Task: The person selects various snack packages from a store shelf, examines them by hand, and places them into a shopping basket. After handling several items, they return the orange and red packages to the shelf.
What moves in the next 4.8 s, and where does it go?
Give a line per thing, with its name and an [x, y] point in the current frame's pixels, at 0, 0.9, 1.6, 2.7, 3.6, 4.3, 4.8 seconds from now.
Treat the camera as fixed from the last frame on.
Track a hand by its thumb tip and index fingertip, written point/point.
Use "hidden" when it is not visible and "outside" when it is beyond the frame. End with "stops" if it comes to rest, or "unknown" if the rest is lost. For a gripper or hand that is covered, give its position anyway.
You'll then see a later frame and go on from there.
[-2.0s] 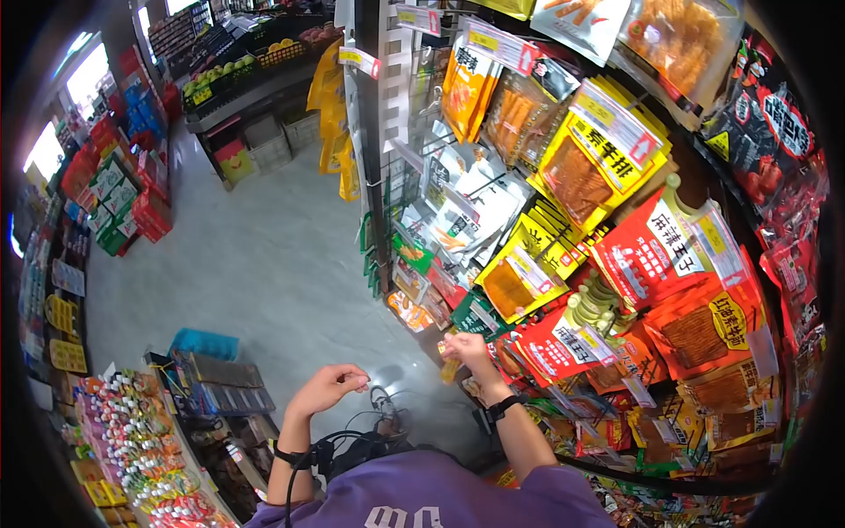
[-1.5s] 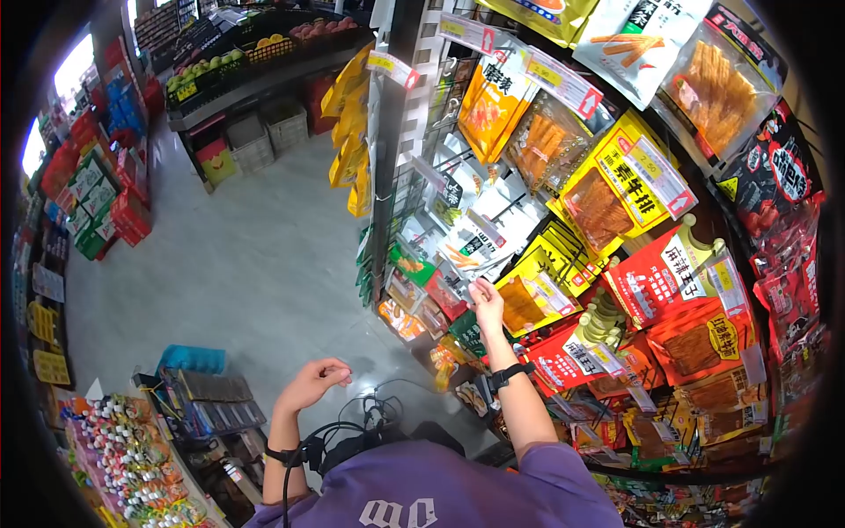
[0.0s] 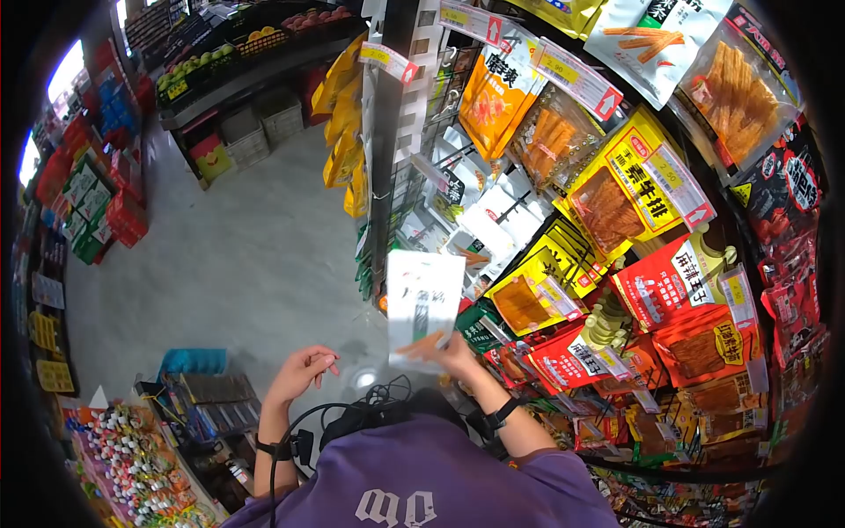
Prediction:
white spicy gluten strip packet: [422, 310] [493, 377] [469, 429] [392, 483] [379, 493] [402, 504] [403, 510]
left hand: [331, 357]/[337, 360] [472, 413]/[469, 398] [443, 459]/[444, 436] [370, 501]/[376, 483] [359, 511]/[366, 494] [377, 519]/[385, 502] [377, 527]/[386, 510]
right hand: [420, 349]/[418, 342] [485, 418]/[475, 402] [460, 461]/[451, 449] [389, 505]/[384, 496] [374, 513]/[372, 503] [392, 523]/[389, 510] outside/[390, 517]

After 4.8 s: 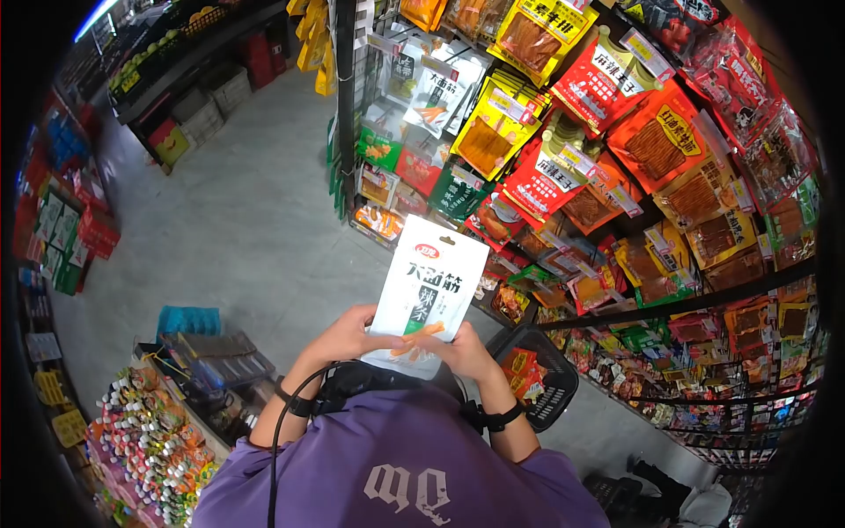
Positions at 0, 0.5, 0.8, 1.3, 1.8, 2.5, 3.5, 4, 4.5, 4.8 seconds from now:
white spicy gluten strip packet: [424, 297] [402, 290] [406, 292] [409, 286] [404, 286] [384, 285] [483, 275] [534, 347] [564, 362] [540, 350]
left hand: [402, 344]/[407, 323] [398, 338]/[401, 316] [398, 341]/[400, 317] [397, 335]/[397, 313] [401, 345]/[404, 308] [389, 336]/[391, 307] [473, 345]/[487, 316] [516, 309]/[521, 299] [530, 292]/[531, 286] [524, 281]/[525, 276]
right hand: [421, 342]/[413, 330] [418, 333]/[412, 325] [414, 339]/[409, 329] [420, 335]/[414, 321] [432, 330]/[424, 315] [441, 312]/[443, 291] [487, 308]/[478, 291] [529, 356]/[531, 350] [560, 364]/[556, 366] [547, 355]/[543, 356]

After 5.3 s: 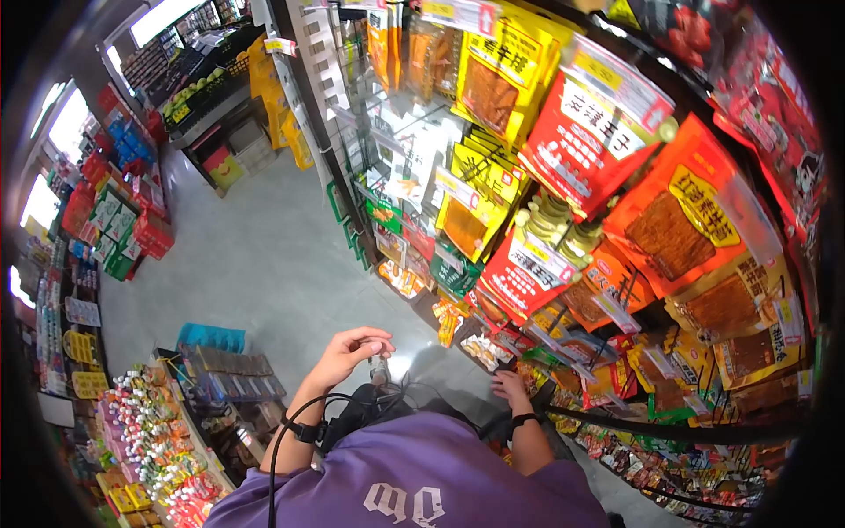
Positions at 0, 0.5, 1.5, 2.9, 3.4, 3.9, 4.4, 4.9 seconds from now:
white spicy gluten strip packet: [412, 172] [412, 172] [408, 175] [347, 197] [358, 254] [379, 311] [409, 361] [389, 379]
left hand: [381, 345]/[389, 338] [312, 256]/[322, 251] [286, 225]/[295, 223] [311, 238]/[318, 217] [355, 284]/[365, 265] [381, 341]/[386, 318] [412, 392]/[414, 368] [395, 408]/[398, 385]
right hand: [499, 373]/[496, 373] [406, 265]/[407, 259] [408, 195]/[421, 193] [342, 228]/[350, 221] [410, 273]/[414, 257] unknown

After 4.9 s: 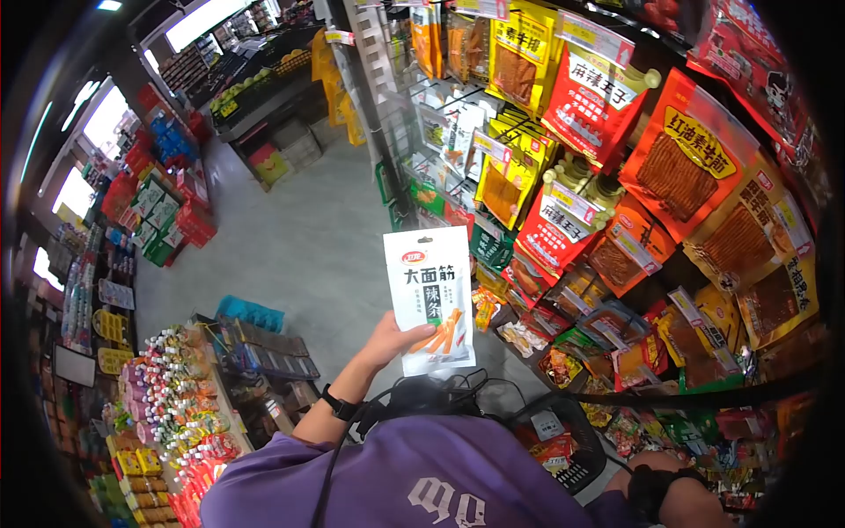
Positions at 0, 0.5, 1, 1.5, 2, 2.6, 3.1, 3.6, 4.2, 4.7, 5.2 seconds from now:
white spicy gluten strip packet: [430, 300] [416, 303] [406, 294] [411, 295] [415, 297] [418, 301] [425, 301] [421, 302] [452, 309] [519, 327] [571, 438]
left hand: [434, 329]/[438, 311] [418, 331]/[421, 312] [406, 324]/[409, 307] [412, 322]/[415, 305] [416, 325]/[417, 308] [419, 329]/[421, 313] [425, 330]/[428, 313] [420, 330]/[421, 313] [444, 340]/[450, 327] [453, 340]/[463, 324] [434, 328]/[443, 325]

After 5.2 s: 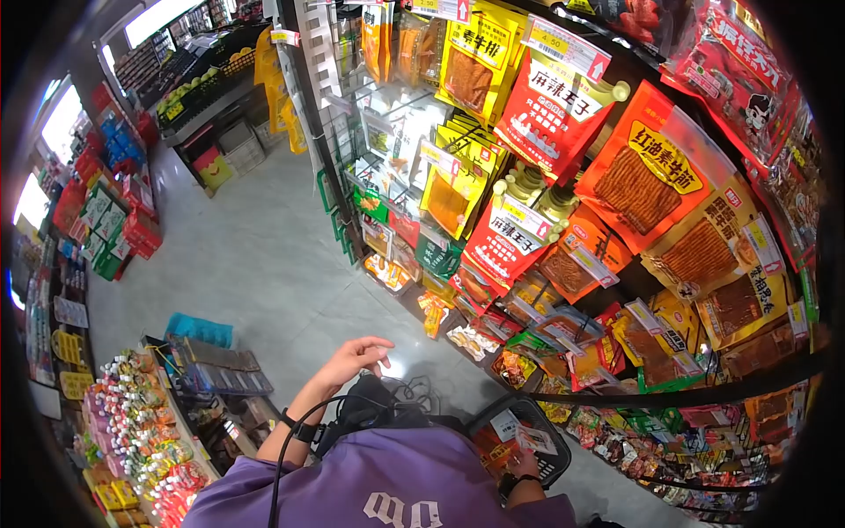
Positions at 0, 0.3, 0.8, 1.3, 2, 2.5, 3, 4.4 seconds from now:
yellow tofu sheet snack packet: [450, 197] [450, 197] [450, 197] [450, 197] [431, 196] [403, 219] [396, 218] [356, 191]
left hand: [383, 351]/[392, 347] [391, 348]/[399, 342] [352, 326]/[362, 325] [308, 267]/[321, 268] [301, 226]/[313, 230] [325, 207]/[336, 209] [347, 236]/[363, 232] [326, 235]/[336, 221]
right hand: [522, 446]/[517, 446] [501, 419]/[499, 422] [454, 336]/[455, 339] [441, 217]/[475, 205] [432, 198]/[433, 201] [404, 226]/[407, 226] [395, 227]/[396, 232] [304, 235]/[323, 176]

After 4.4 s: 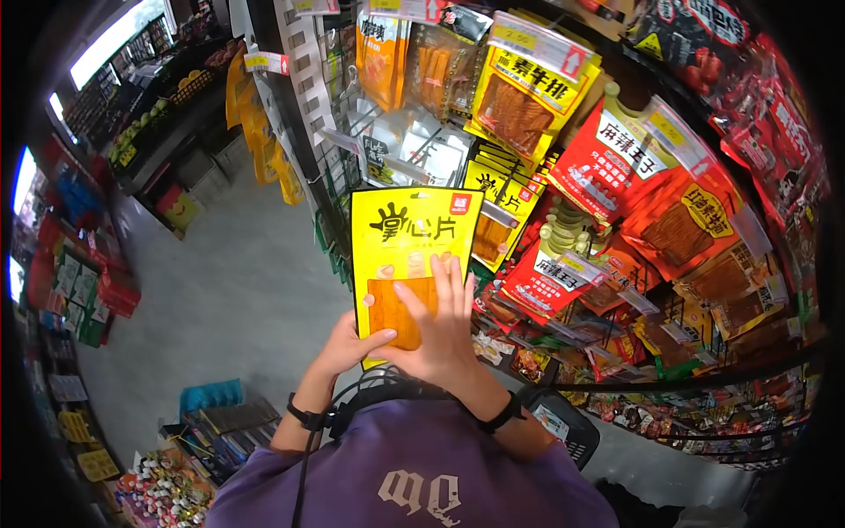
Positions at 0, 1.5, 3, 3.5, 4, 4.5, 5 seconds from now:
yellow tofu sheet snack packet: [411, 271] [516, 375] [560, 314] [588, 357] [597, 450] [544, 443] [544, 443]
left hand: [391, 333]/[394, 310] [516, 412]/[524, 396] [548, 349]/[546, 314] [550, 369]/[563, 355] [506, 338]/[512, 334] [490, 311]/[494, 312] [517, 288]/[516, 269]
right hand: [379, 350]/[396, 284] [544, 487]/[542, 452] [562, 415]/[570, 375] [570, 404]/[571, 396] [569, 457]/[567, 453] [533, 439]/[531, 435] [542, 434]/[539, 434]

